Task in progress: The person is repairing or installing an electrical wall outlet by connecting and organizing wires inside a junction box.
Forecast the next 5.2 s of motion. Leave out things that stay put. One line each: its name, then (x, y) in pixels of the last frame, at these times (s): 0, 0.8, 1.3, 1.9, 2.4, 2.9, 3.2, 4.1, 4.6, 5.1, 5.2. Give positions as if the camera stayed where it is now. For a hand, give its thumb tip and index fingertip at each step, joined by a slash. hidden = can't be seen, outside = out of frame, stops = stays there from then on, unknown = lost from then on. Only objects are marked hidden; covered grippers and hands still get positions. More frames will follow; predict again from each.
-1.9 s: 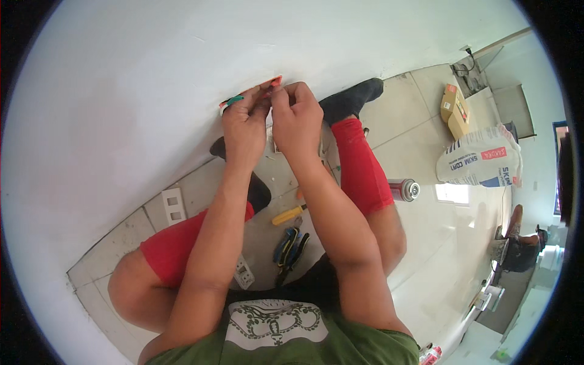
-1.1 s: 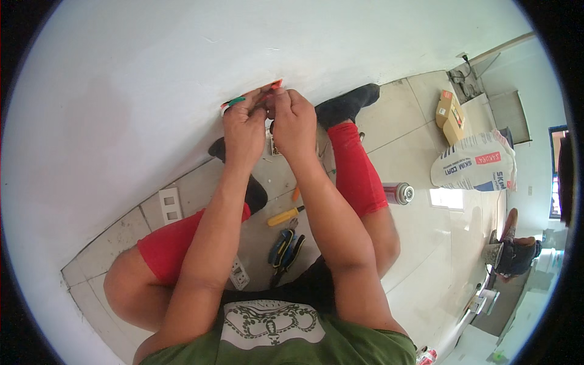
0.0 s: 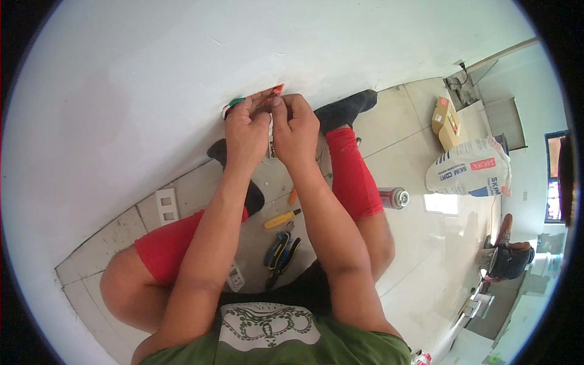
bunch of green, white and red wires: (237, 102) (240, 101) (240, 104) (244, 99) (241, 100) (239, 100) hidden hidden (236, 103) (244, 101) (249, 103)
left hand: (264, 112)/(273, 91) (266, 116)/(272, 89) (274, 111)/(277, 89) (269, 116)/(276, 92) (273, 102)/(282, 99) (268, 103)/(279, 108) (281, 105)/(278, 105) (267, 93)/(260, 90) (261, 94)/(265, 92) (267, 97)/(275, 87) (268, 99)/(277, 91)
right hand: (278, 99)/(279, 108) (283, 94)/(284, 104) (283, 95)/(283, 100) (281, 95)/(276, 107) (284, 94)/(275, 107) (284, 96)/(273, 110) (283, 89)/(286, 102) (266, 95)/(269, 102) (274, 100)/(272, 109) (277, 100)/(284, 102) (282, 96)/(283, 105)

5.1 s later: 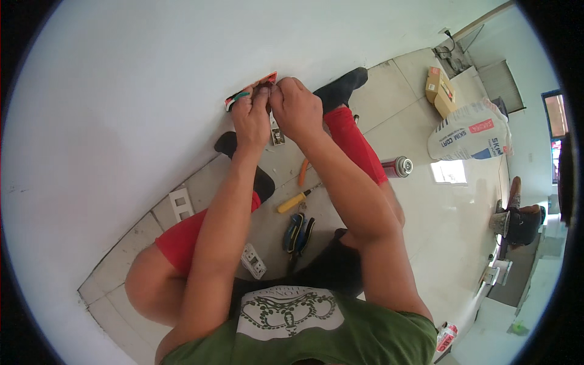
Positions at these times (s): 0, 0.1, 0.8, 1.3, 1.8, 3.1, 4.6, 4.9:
bunch of green, white and red wires: (243, 95) (247, 95) (247, 95) (229, 85) (235, 92) (218, 87) stops
left hand: (264, 87)/(269, 78) (265, 90)/(271, 82) (269, 91)/(276, 86) (267, 80)/(264, 77) (268, 86)/(268, 78) (262, 80)/(262, 78) (253, 78)/(251, 76) (259, 85)/(253, 74)
right hand: (273, 90)/(280, 90) (277, 85)/(279, 93) (282, 88)/(275, 99) (290, 209)/(303, 203) (285, 199)/(299, 194) (273, 206)/(283, 195) (272, 207)/(280, 197) (271, 208)/(278, 197)

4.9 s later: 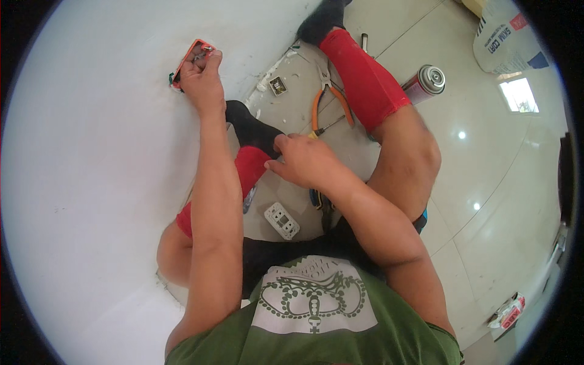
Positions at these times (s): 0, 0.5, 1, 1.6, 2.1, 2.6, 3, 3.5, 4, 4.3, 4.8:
black and yellow combination pliers: (324, 205) (324, 205) (324, 205) (324, 205) (324, 205) (324, 205) (319, 203) (291, 200) (295, 197) (296, 196) (315, 203)
blue-handled cutting pliers: (316, 198) (316, 198) (316, 198) (316, 198) (316, 198) (316, 198) (309, 185) (271, 189) (271, 180) (267, 181) (244, 196)
left hand: (214, 53)/(206, 47) (210, 49)/(213, 47) (224, 58)/(219, 44) (231, 65)/(225, 42) (228, 59)/(219, 44) (224, 56)/(219, 44) (221, 49)/(216, 38) (216, 45)/(219, 41) (225, 47)/(225, 43) (226, 60)/(225, 56) (248, 129)/(246, 124)
right hand: (271, 163)/(283, 150) (276, 162)/(289, 150) (246, 66)/(261, 58) (224, 44)/(234, 40) (253, 47)/(270, 44) (326, 116)/(341, 98) (325, 190)/(324, 182) (306, 210)/(300, 206) (307, 209)/(301, 203) (310, 204)/(308, 199) (336, 198)/(335, 184)

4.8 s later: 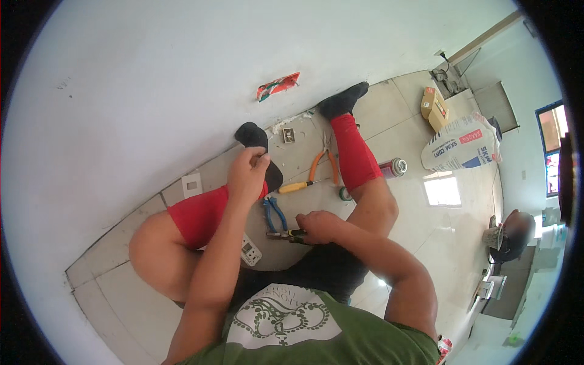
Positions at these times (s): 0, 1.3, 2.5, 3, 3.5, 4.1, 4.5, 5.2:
black and yellow combination pliers: (296, 236) (266, 109) (268, 106) (263, 102) (273, 114) (266, 114) (286, 213) (273, 215)
orange-handled long-nose pliers: (325, 155) (325, 155) (325, 155) (325, 155) (325, 155) (325, 155) (326, 151) (301, 155)
left hand: (269, 158)/(264, 153) (230, 121)/(225, 117) (239, 128)/(228, 115) (227, 117)/(222, 106) (252, 149)/(242, 137) (262, 159)/(244, 131) (314, 160)/(304, 150) (298, 165)/(304, 157)
right hand: (307, 237)/(305, 226) (255, 122)/(248, 120) (263, 128)/(260, 116) (264, 113)/(253, 112) (264, 133)/(246, 124) (264, 132)/(247, 121) (273, 213)/(270, 212) (262, 218)/(266, 215)

